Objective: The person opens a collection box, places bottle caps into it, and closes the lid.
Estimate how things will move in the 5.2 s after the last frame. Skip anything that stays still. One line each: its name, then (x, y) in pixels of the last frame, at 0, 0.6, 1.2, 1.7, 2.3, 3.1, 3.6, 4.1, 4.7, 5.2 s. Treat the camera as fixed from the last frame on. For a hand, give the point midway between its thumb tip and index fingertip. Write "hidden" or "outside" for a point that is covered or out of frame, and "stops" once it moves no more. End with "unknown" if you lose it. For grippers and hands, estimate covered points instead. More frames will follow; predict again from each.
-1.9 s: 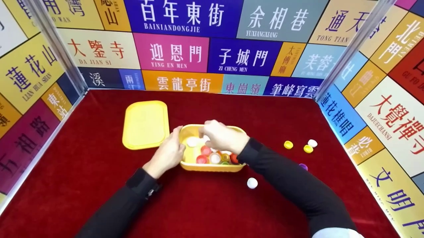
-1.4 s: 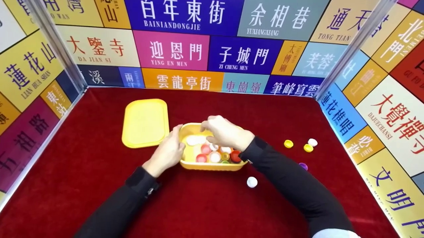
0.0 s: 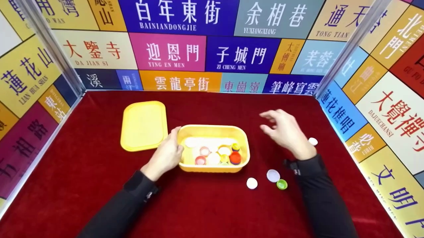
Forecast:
yellow bottle cap: hidden hidden (286, 143) (282, 141) (266, 130) (203, 133) (194, 151) stops
right hand: (264, 119) (282, 133) (286, 141) (283, 139) (266, 128) (206, 132) (198, 139) (202, 138) (225, 129) (276, 121)

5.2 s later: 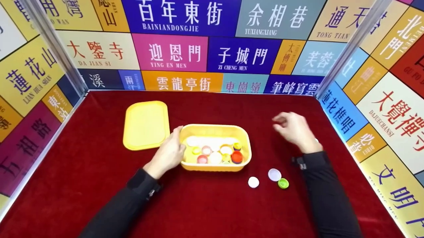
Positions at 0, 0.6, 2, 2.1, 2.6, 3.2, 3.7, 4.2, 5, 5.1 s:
small white bottle cap: hidden hidden (284, 131) (279, 131) (235, 137) (195, 154) (191, 161) stops
right hand: (278, 121) (313, 133) (285, 125) (279, 125) (235, 134) (199, 148) (205, 144) (217, 143) (239, 135) (242, 133)

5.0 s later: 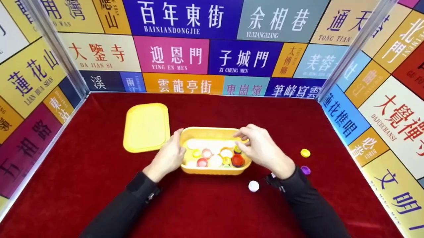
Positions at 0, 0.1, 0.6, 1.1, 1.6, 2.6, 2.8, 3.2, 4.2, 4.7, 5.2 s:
yellow bottle cap: (305, 153) (305, 153) (305, 153) hidden hidden (282, 141) (260, 138) (218, 146) (196, 157) stops
right hand: (239, 138) (243, 137) (265, 131) (288, 135) (301, 146) (282, 137) (259, 135) (218, 143) (206, 147) (216, 146) (252, 142)

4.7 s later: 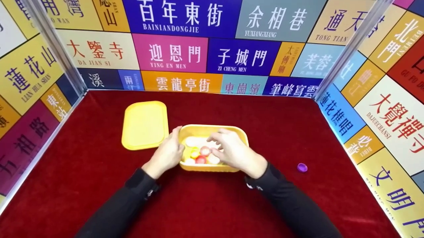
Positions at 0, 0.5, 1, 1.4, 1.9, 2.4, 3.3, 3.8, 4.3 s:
large white bottle cap: (273, 175) (273, 175) (273, 175) (274, 174) (274, 171) (265, 152) (229, 143) (228, 142) hidden
right hand: (214, 143) (250, 139) (271, 163) (274, 171) (274, 168) (265, 149) (230, 141) (228, 141) (233, 142)

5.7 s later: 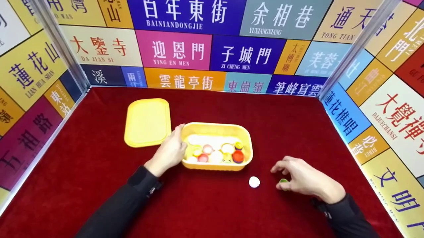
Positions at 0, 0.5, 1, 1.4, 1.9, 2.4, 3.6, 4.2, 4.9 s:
green bottle cap: (284, 182) (283, 181) (280, 173) (260, 147) (217, 140) (195, 145) (192, 153) stops
right hand: (277, 176) (283, 180) (279, 171) (259, 147) (217, 141) (198, 139) (206, 135) (248, 125) (296, 150)

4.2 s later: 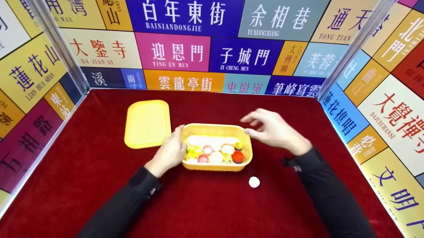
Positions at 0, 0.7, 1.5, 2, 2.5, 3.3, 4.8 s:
purple bottle cap: (306, 166) (306, 166) (303, 162) (297, 159) (271, 147) (208, 151) (203, 159)
right hand: (248, 125) (295, 150) (301, 162) (296, 158) (271, 145) (210, 151) (223, 148)

